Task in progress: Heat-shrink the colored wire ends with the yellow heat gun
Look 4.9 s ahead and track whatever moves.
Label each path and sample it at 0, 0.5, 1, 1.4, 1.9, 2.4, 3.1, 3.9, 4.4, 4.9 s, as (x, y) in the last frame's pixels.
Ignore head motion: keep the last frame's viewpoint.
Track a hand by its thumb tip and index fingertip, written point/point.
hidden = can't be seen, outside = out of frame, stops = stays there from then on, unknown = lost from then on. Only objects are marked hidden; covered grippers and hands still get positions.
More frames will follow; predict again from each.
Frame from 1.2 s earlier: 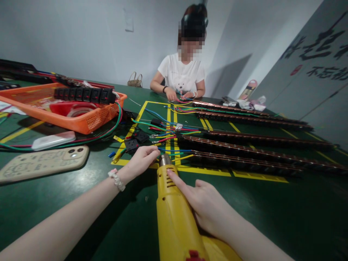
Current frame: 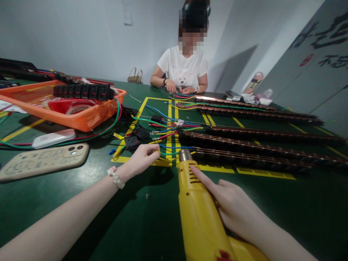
yellow heat gun: (202, 219) (202, 218) (198, 219) (180, 218) (181, 218) (199, 218) (190, 216) (169, 217) (170, 218) (179, 219)
left hand: (159, 154)/(155, 159) (159, 149)/(155, 157) (163, 150)/(156, 156) (161, 147)/(155, 156) (162, 148)/(155, 156) (162, 148)/(155, 156) (161, 142)/(152, 155) stops
right hand: (214, 194)/(194, 166) (215, 198)/(194, 168) (215, 201)/(193, 168) (198, 201)/(177, 168) (199, 201)/(177, 169) (213, 199)/(193, 168) (206, 199)/(184, 166) (187, 199)/(164, 166) (188, 197)/(165, 167) (198, 199)/(173, 169)

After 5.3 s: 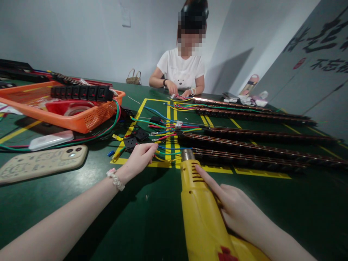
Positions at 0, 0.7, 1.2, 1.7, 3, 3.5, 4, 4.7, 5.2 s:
yellow heat gun: (205, 217) (203, 218) (182, 221) (181, 223) (198, 219) (176, 224) (176, 224) (210, 216) (210, 216)
left hand: (159, 144)/(152, 157) (157, 142)/(152, 156) (158, 143)/(152, 156) (159, 146)/(152, 159) (162, 149)/(150, 159) (163, 149)/(154, 161) (163, 150)/(154, 161) (163, 152)/(153, 161) (162, 154)/(157, 163)
right hand: (217, 199)/(199, 168) (214, 198)/(195, 167) (198, 202)/(175, 171) (200, 203)/(175, 172) (213, 202)/(192, 168) (194, 206)/(172, 173) (199, 207)/(172, 174) (220, 198)/(203, 168) (221, 198)/(204, 168)

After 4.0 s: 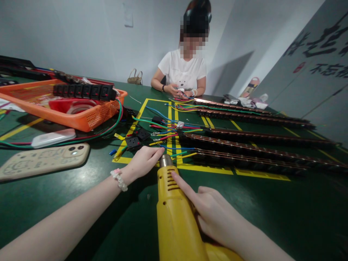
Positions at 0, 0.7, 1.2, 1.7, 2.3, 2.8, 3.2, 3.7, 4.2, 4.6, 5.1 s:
yellow heat gun: (178, 223) (210, 216) (211, 217) (211, 217) (220, 213) (217, 214) (217, 214) (216, 214) (214, 217) (213, 217) (209, 219)
left hand: (165, 150)/(156, 161) (165, 152)/(155, 161) (164, 154)/(159, 163) (161, 155)/(165, 156) (163, 149)/(164, 147) (164, 147)/(157, 152) (163, 145)/(159, 156) stops
right hand: (200, 207)/(174, 173) (221, 199)/(205, 168) (221, 199)/(205, 169) (221, 198)/(207, 168) (228, 193)/(218, 163) (226, 195)/(212, 164) (228, 194)/(216, 163) (224, 197)/(216, 197) (223, 201)/(215, 201) (222, 200)/(215, 200) (218, 202)/(213, 204)

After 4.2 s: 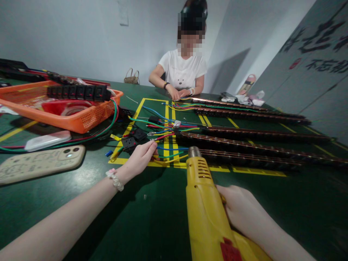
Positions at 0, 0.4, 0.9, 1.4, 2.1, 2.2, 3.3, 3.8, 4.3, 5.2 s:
yellow heat gun: (210, 214) (209, 214) (206, 217) (186, 218) (170, 217) (171, 216) (208, 213) hidden hidden (175, 214)
right hand: (219, 198)/(212, 198) (219, 197)/(212, 198) (215, 199)/(209, 202) (198, 198)/(194, 200) (191, 199)/(184, 200) (192, 199)/(185, 200) (215, 195)/(206, 188) unknown

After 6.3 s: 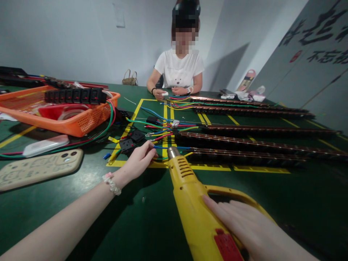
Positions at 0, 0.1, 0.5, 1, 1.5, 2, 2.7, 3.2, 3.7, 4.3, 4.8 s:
yellow heat gun: (202, 213) (207, 213) (217, 213) (224, 211) (224, 211) (225, 210) (219, 212) (213, 216) (212, 216) (186, 215) (175, 214)
bundle of colored wires: (164, 156) (165, 156) (167, 156) (167, 157) (167, 157) (166, 157) (166, 157) (165, 156) (166, 157) (162, 156) (173, 154)
left hand: (157, 149)/(155, 153) (156, 149)/(155, 153) (156, 147)/(155, 153) (156, 147)/(157, 151) (159, 150)/(158, 150) (158, 148)/(157, 150) (155, 144)/(152, 146) (153, 143)/(153, 146) (153, 143)/(151, 145) (153, 144)/(151, 147) (156, 147)/(154, 149)
right hand: (225, 257)/(203, 198) (228, 253)/(207, 198) (237, 250)/(220, 197) (242, 244)/(228, 196) (245, 241)/(233, 197) (253, 227)/(244, 213) (247, 231)/(239, 216) (250, 242)/(235, 218) (268, 212)/(255, 198) (239, 215)/(232, 208) (232, 217)/(225, 205)

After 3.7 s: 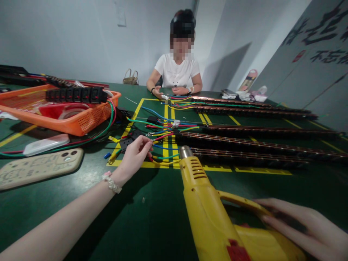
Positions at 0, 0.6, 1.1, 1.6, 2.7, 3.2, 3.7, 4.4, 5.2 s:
yellow heat gun: (213, 217) (186, 215) (175, 215) (175, 215) hidden hidden hidden (186, 209) (206, 209)
bundle of colored wires: (166, 157) (162, 156) (174, 154) (174, 155) (168, 156) (168, 153) (167, 152) (173, 149) (167, 151)
left hand: (153, 143)/(151, 145) (154, 144)/(151, 146) (157, 147)/(154, 149) (157, 148)/(155, 151) (157, 150)/(156, 151) (156, 146)/(153, 149) (155, 145)/(154, 148) stops
right hand: (269, 214)/(256, 200) (240, 217)/(232, 209) (233, 218)/(225, 207) outside/(213, 229) unknown

